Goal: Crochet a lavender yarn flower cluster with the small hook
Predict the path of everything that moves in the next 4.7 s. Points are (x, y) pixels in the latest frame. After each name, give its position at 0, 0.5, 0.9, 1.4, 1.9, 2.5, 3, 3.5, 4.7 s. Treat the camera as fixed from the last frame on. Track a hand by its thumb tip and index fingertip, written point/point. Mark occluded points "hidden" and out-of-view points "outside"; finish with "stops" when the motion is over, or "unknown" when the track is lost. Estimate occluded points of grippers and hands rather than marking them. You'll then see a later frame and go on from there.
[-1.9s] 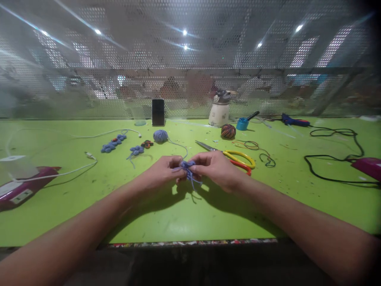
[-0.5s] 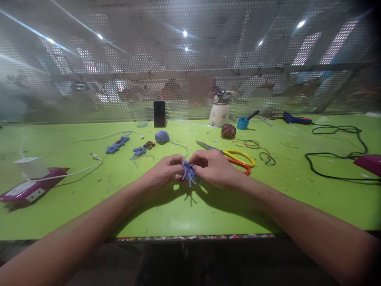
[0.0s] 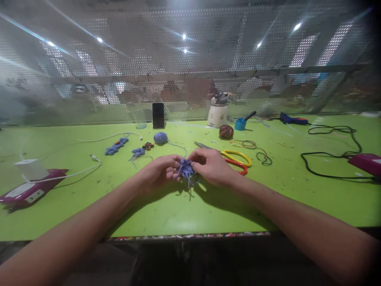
lavender crocheted flower: (186, 168) (187, 165) (188, 167) (185, 169) (181, 164) (184, 177) (185, 177) (183, 177) (188, 186)
left hand: (182, 167)/(186, 163) (186, 167)/(187, 162) (185, 164)/(185, 161) (183, 164)/(182, 160) (179, 162)/(178, 159) (186, 173)/(190, 166) (179, 180)/(186, 177) (182, 173)/(182, 172) (188, 181)/(188, 181)
right hand: (193, 166)/(187, 166) (190, 163)/(190, 163) (192, 165)/(190, 164) (192, 162)/(190, 161) (187, 165)/(189, 163) (200, 171)/(194, 173) (194, 175)/(192, 178) (197, 176)/(195, 179) (203, 173)/(194, 173)

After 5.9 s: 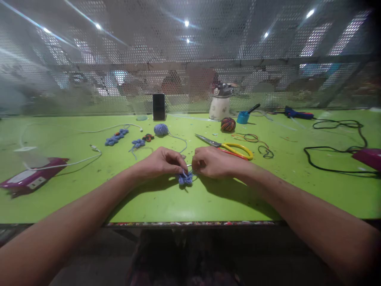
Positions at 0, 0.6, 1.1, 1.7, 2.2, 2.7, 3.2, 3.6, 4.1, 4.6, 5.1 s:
lavender crocheted flower: (186, 180) (183, 178) (182, 176) (183, 177) (182, 177) (185, 176) (182, 175) (181, 176) (185, 176) (186, 173) (188, 168)
left hand: (186, 173)/(189, 172) (190, 168)/(188, 169) (187, 171)/(188, 169) (188, 172)/(188, 172) (187, 170)/(187, 172) (188, 166)/(187, 170) (188, 163)/(185, 169) (187, 165)/(185, 166) (185, 172)/(185, 169) (181, 166)/(188, 165) (184, 162)/(189, 162)
right hand: (202, 169)/(196, 174) (202, 168)/(201, 174) (191, 167)/(189, 169) (192, 166)/(190, 170) (191, 168)/(191, 170) (199, 167)/(198, 171) (186, 173)/(186, 175) (185, 173)/(183, 176) (190, 173)/(189, 177) (192, 171)/(188, 174) (191, 166)/(187, 165)

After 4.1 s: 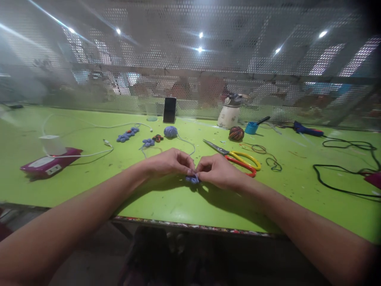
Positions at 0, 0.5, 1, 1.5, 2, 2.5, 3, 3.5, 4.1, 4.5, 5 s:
lavender crocheted flower: (193, 179) (194, 177) (196, 172) (197, 173) (194, 174) (192, 172) (194, 175) (195, 168) (194, 165) (189, 161) (190, 156)
left hand: (194, 175)/(194, 173) (189, 169)/(196, 169) (192, 166)/(197, 165) (189, 165)/(189, 167) (183, 171)/(184, 173) (193, 168)/(192, 167) (193, 176)/(191, 173) (196, 171)/(193, 164) (199, 161)/(198, 165) (197, 156)/(191, 160) (194, 151)/(191, 153)
right hand: (198, 177)/(197, 180) (200, 175)/(196, 178) (199, 170)/(196, 169) (210, 174)/(207, 178) (215, 175)/(213, 181) (201, 165)/(202, 169) (195, 170)/(196, 175) (194, 161)/(195, 165) (195, 163)/(193, 162) (197, 162)/(195, 165) (201, 160)/(199, 165)

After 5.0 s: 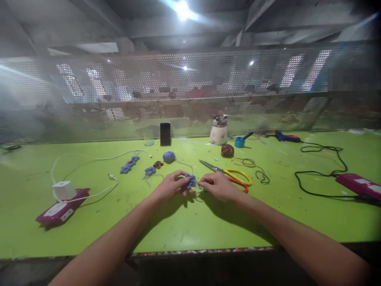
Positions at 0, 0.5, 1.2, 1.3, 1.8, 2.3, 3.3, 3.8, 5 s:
lavender crocheted flower: (190, 182) (191, 182) (194, 183) (194, 183) (196, 183) (198, 187) (197, 189) (198, 180) (196, 184)
left hand: (193, 178)/(191, 179) (191, 185)/(191, 171) (187, 183)/(191, 184) (189, 183)/(192, 185) (192, 182)/(195, 181) (199, 191)/(196, 185) (196, 183)/(196, 187) (195, 180)/(194, 182) (198, 189)/(199, 185)
right hand: (200, 184)/(199, 190) (195, 188)/(190, 179) (198, 186)/(197, 178) (199, 183)/(197, 176) (198, 182)/(196, 176) (198, 182)/(196, 179) (197, 185)/(195, 181) (197, 185)/(197, 176) (197, 185)/(197, 181)

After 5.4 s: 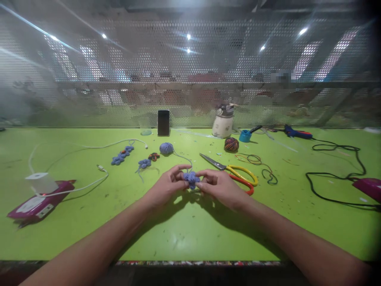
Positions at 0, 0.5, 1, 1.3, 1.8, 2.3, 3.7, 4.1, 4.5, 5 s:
lavender crocheted flower: (191, 180) (191, 183) (192, 181) (191, 181) (190, 181) (191, 181) (186, 180) (186, 179) (184, 177) (187, 179)
left hand: (190, 185)/(192, 167) (195, 187)/(198, 177) (192, 184)/(192, 184) (190, 181)/(190, 179) (189, 181)/(188, 181) (187, 178)/(188, 179) (189, 176)/(187, 182) (186, 172)/(188, 178) (180, 163)/(185, 174) (184, 172)/(186, 177)
right hand: (193, 185)/(192, 179) (194, 179)/(195, 188) (194, 186)/(196, 186) (193, 184)/(194, 185) (193, 188)/(196, 189) (192, 190)/(194, 189) (197, 190)/(200, 204) unknown

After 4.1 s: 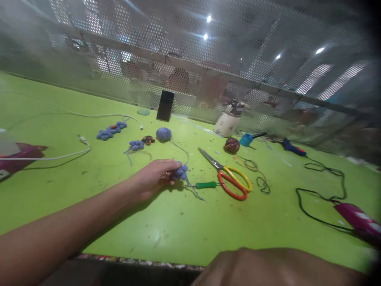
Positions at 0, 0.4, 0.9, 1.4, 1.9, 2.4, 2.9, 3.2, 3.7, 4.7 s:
lavender crocheted flower: (181, 172) (179, 170) (182, 173) (184, 178) (184, 180) (184, 176) (187, 178) stops
left hand: (183, 164)/(184, 171) (178, 154)/(181, 166) (180, 164)/(182, 170) (187, 169)/(184, 175) (187, 168)/(183, 177) (183, 158)/(186, 172) (190, 188)/(189, 178) (191, 188)/(190, 180) (191, 190)/(192, 185) (189, 186)/(188, 182)

